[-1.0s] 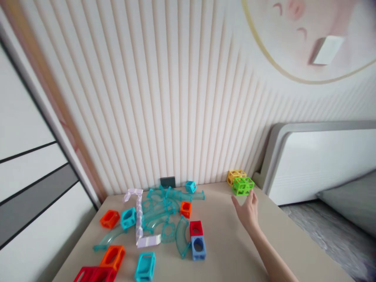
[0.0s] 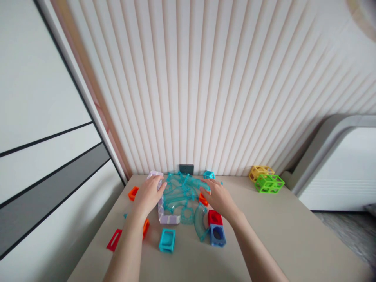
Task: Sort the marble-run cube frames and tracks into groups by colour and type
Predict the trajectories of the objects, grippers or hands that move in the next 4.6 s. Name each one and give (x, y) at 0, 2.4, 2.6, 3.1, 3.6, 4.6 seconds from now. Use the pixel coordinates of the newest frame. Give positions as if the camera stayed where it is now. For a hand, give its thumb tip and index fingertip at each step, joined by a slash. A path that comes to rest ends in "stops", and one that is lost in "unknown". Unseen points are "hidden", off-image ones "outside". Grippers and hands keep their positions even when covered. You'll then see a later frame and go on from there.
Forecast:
teal cube frame: (167, 240) hidden (192, 174) (192, 189) (190, 194) (187, 195)
teal cube frame: (209, 175) (214, 170) (214, 168) (213, 171) (210, 174) (195, 176)
right hand: (202, 188)/(199, 181) (225, 167)/(219, 159) (224, 168)/(221, 160) (224, 175)/(224, 160) (220, 178)/(216, 166) (210, 188)/(207, 167)

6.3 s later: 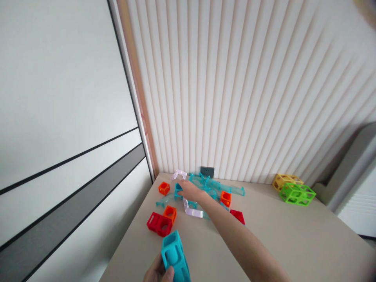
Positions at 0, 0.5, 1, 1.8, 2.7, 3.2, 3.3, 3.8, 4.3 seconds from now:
teal cube frame: hidden hidden (203, 204) (228, 198) (227, 196) (226, 196) (226, 196) (227, 188) (224, 192)
teal cube frame: hidden hidden (204, 187) (230, 185) (226, 185) (226, 185) (226, 185) (233, 176) (229, 180)
teal cube frame: (179, 190) (183, 182) (223, 168) (240, 167) (228, 167) (228, 167) (228, 167) (242, 160) (237, 163)
right hand: (178, 195)/(174, 186) (184, 186)/(181, 176) (224, 170)/(219, 159) (245, 172)/(238, 160) (232, 177)/(230, 161) (232, 178)/(229, 166) (232, 177)/(229, 166) (246, 169)/(239, 165) (242, 172)/(234, 167)

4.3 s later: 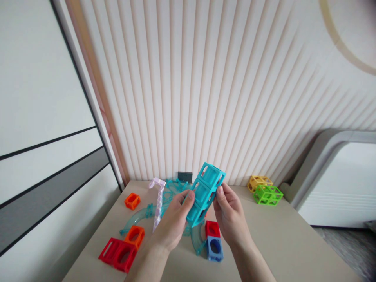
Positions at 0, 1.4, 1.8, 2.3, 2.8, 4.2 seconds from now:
teal cube frame: (196, 212) (197, 215) (194, 215) (199, 225) (215, 219) (237, 190)
teal cube frame: (203, 196) (202, 195) (196, 201) (200, 209) (214, 204) (237, 183)
teal cube frame: (211, 177) (208, 174) (199, 181) (200, 187) (213, 186) (236, 175)
left hand: (194, 190)/(205, 191) (189, 187)/(202, 187) (194, 194)/(191, 180) (198, 201)/(193, 187) (214, 200)/(205, 188) (236, 184)/(233, 180)
right hand: (217, 185)/(209, 178) (213, 188)/(212, 177) (205, 195)/(202, 182) (215, 201)/(212, 183) (264, 200)/(292, 197) (265, 205)/(286, 199)

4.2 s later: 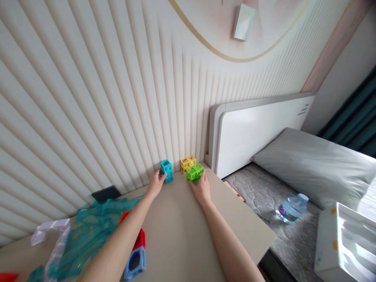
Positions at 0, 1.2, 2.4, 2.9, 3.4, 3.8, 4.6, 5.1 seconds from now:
left hand: (167, 173)/(165, 171) (183, 170)/(190, 161) (168, 170)/(172, 164) (160, 175)/(164, 163) (75, 266)/(87, 249) outside/(94, 278) outside outside
right hand: (191, 181)/(204, 168) (194, 180)/(207, 170) (194, 180)/(208, 169) (193, 180)/(208, 169) (186, 188)/(196, 175) (140, 222)/(140, 216) (142, 222)/(143, 222) (143, 221)/(144, 222)

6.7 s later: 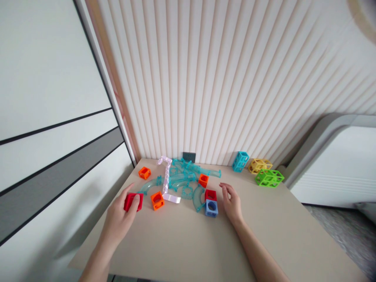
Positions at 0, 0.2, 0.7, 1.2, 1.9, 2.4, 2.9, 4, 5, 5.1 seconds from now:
red cube frame: (126, 204) (150, 185) (187, 157) (193, 156) (191, 159) (193, 162) (190, 161) (198, 167) (189, 158) (188, 158)
red cube frame: (137, 202) (162, 190) (199, 161) (206, 156) (212, 151) (206, 152) (205, 153) (207, 155) (192, 147) (190, 146)
left hand: (138, 194)/(137, 184) (145, 173)/(154, 173) (182, 148)/(190, 150) (195, 154)/(192, 147) (194, 162)/(190, 146) (196, 167)/(198, 151) (198, 166)/(195, 151) (198, 165)/(196, 154) (191, 160)/(185, 151) (190, 159)/(183, 151)
right hand: (224, 187)/(219, 187) (223, 184)/(217, 183) (198, 165)/(195, 153) (209, 158)/(209, 146) (209, 162)/(222, 145) (209, 163)/(211, 149) (214, 162)/(212, 158) (208, 165)/(218, 145) (205, 186)/(213, 172) (206, 192)/(214, 181)

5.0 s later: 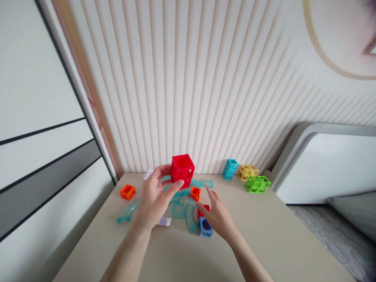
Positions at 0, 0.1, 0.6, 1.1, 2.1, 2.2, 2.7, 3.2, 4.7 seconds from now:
red cube frame: (180, 178) (179, 178) (187, 187) (193, 195) (177, 195) (178, 196) (177, 186) (180, 186) (195, 203)
red cube frame: (183, 166) (182, 165) (188, 168) (198, 179) (186, 183) (188, 184) (181, 172) (182, 171) (196, 189)
red cube frame: (203, 211) (204, 211) (209, 208) (207, 185) (203, 168) (201, 170) (188, 156) (186, 154) (200, 169)
blue cube frame: (206, 227) (204, 231) (212, 217) (204, 200) (210, 187) (210, 188) (212, 182) hidden (207, 198)
left hand: (182, 179)/(174, 168) (181, 178)/(173, 167) (186, 178)/(182, 170) (195, 181)/(198, 180) (183, 184)/(183, 178) (185, 184)/(185, 179) (179, 172)/(178, 171) (181, 174)/(180, 169) (192, 179)/(192, 173)
right hand: (198, 202)/(204, 185) (199, 208)/(206, 194) (210, 209)/(213, 198) (208, 182)/(198, 178) (206, 172)/(202, 163) (205, 173)/(200, 164) (205, 178)/(205, 171) (203, 192)/(201, 190) (201, 180)/(195, 171)

